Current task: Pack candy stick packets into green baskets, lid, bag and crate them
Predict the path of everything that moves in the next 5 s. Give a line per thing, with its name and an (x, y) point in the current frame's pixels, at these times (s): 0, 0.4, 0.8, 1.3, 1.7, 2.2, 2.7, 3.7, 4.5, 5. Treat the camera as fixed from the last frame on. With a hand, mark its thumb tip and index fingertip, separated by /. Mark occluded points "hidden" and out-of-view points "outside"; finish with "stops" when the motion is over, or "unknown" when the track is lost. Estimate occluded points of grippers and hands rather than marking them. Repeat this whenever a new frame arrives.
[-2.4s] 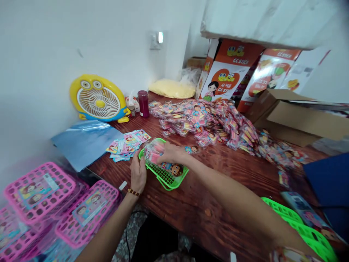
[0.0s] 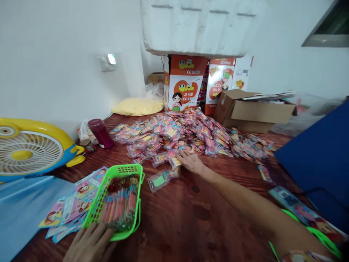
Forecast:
green plastic basket: hidden (117, 198) (128, 187) (130, 182) stops
stack of pink and yellow candy stick packets: (173, 156) (197, 196) (197, 210) (201, 225) (205, 225) (206, 234) (220, 240) (212, 240) outside outside
right hand: (183, 159)/(176, 156) (206, 205)/(199, 188) (201, 258)/(197, 219) (219, 243)/(209, 218) (224, 250)/(219, 235) (218, 254)/(224, 245) outside (228, 253)/(217, 231) outside/(201, 246) (204, 258)/(197, 249)

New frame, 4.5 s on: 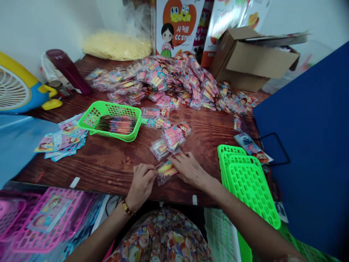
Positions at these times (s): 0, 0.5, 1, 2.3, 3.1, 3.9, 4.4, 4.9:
stack of pink and yellow candy stick packets: (168, 170) (166, 175) (179, 144) (181, 137) (186, 148) (186, 155) (184, 157) (178, 164)
left hand: (154, 175)/(158, 176) (153, 171)/(155, 172) (168, 136)/(165, 135) (167, 131)/(168, 133) (178, 147)/(178, 146) (176, 149)/(176, 151) (173, 151)/(173, 152) (156, 154)/(152, 152)
right hand: (176, 172)/(170, 163) (171, 168)/(167, 165) (189, 150)/(185, 146) (191, 144)/(187, 141) (191, 150)/(188, 150) (190, 156)/(187, 154) (188, 156)/(184, 153) (184, 166)/(174, 154)

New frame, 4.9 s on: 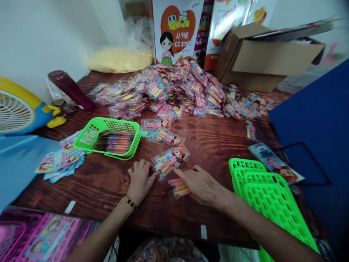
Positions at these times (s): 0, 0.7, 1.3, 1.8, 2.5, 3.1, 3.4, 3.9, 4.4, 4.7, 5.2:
stack of pink and yellow candy stick packets: (181, 186) (178, 185) (179, 187) (179, 185) (176, 178) (170, 160) (166, 166) (156, 184) (156, 187) (158, 188) (159, 185)
green candy stick packet: (153, 135) (153, 135) (153, 135) (153, 135) (153, 135) (153, 135) (153, 135) (153, 135) (153, 135) (153, 135) (154, 147)
left hand: (157, 172)/(152, 169) (163, 181)/(165, 177) (167, 181)/(166, 183) (158, 161)/(157, 159) (163, 132)/(160, 130) (162, 147)/(161, 147) (158, 154)/(158, 151) (157, 193)/(156, 163) (158, 196)/(156, 165) (154, 194)/(156, 167) (158, 196)/(158, 175)
right hand: (188, 188)/(176, 174) (182, 186)/(176, 181) (184, 188)/(179, 184) (179, 192)/(178, 179) (180, 184)/(171, 164) (167, 169)/(169, 157) (168, 172)/(166, 153) (158, 192)/(157, 167) (163, 191)/(157, 177) (155, 172)/(156, 165) (159, 153)/(158, 150)

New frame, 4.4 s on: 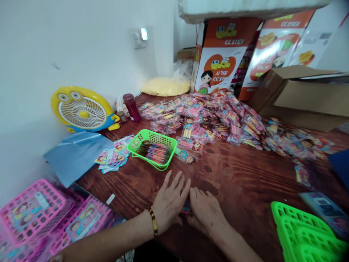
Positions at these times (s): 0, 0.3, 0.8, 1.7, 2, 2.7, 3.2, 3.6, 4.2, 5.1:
green candy stick packet: (185, 156) (185, 156) (187, 164) hidden hidden hidden hidden hidden hidden hidden
left hand: (188, 216)/(190, 182) (183, 213)/(189, 184) (186, 216)/(188, 194) (180, 206)/(186, 189) stops
right hand: (192, 212)/(187, 195) (189, 189)/(188, 183) (191, 171)/(190, 168) (206, 148)/(209, 142) (221, 161)/(223, 163) (218, 140)/(217, 140) (190, 146)/(191, 136) (181, 161)/(179, 148) (214, 179)/(212, 163) (218, 158)/(227, 155)

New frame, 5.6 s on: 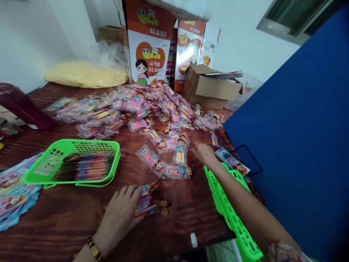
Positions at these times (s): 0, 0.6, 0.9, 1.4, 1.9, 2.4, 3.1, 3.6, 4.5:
green plastic basket: (75, 162) (75, 162) (75, 162) (75, 162) (75, 162) (75, 162) (75, 162) (75, 162) (86, 164)
stack of pink and yellow candy stick packets: (146, 199) (147, 199) (146, 199) (147, 198) (147, 200) (148, 199) (149, 202) (146, 206) (138, 198)
small bunch of candy stick packets, yellow on top: (181, 153) (194, 154) (187, 157) (191, 159) (172, 170) (146, 162) (139, 155) (106, 225) hidden
left hand: (139, 207)/(141, 188) (139, 207)/(141, 189) (139, 208)/(141, 188) (142, 207)/(142, 188) (142, 208)/(142, 188) (140, 210)/(143, 188) (145, 214)/(145, 190) (146, 215)/(143, 193) (61, 175)/(56, 162)
right hand: (189, 150)/(188, 148) (193, 155)/(191, 155) (184, 154)/(176, 153) (185, 160)/(182, 152) (175, 170)/(174, 163) (150, 163)/(150, 153) (145, 153)/(146, 146) (145, 194)/(134, 190) (148, 208)/(138, 190)

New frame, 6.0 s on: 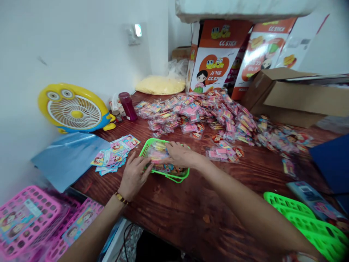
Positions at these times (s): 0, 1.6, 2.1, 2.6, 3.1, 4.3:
green plastic basket: (165, 162) hidden hidden (148, 157) (139, 150) (148, 152)
stack of pink and yellow candy stick packets: (162, 156) hidden hidden (151, 155) (142, 151) (148, 154)
loose bunch of candy stick packets: hidden (194, 108) (188, 113) (188, 124) (203, 148) (211, 168)
right hand: (159, 164)/(163, 146) (190, 117)/(187, 104) (186, 108)/(182, 105) (194, 125)/(188, 121) (191, 162)/(190, 150) (227, 188)/(223, 178)

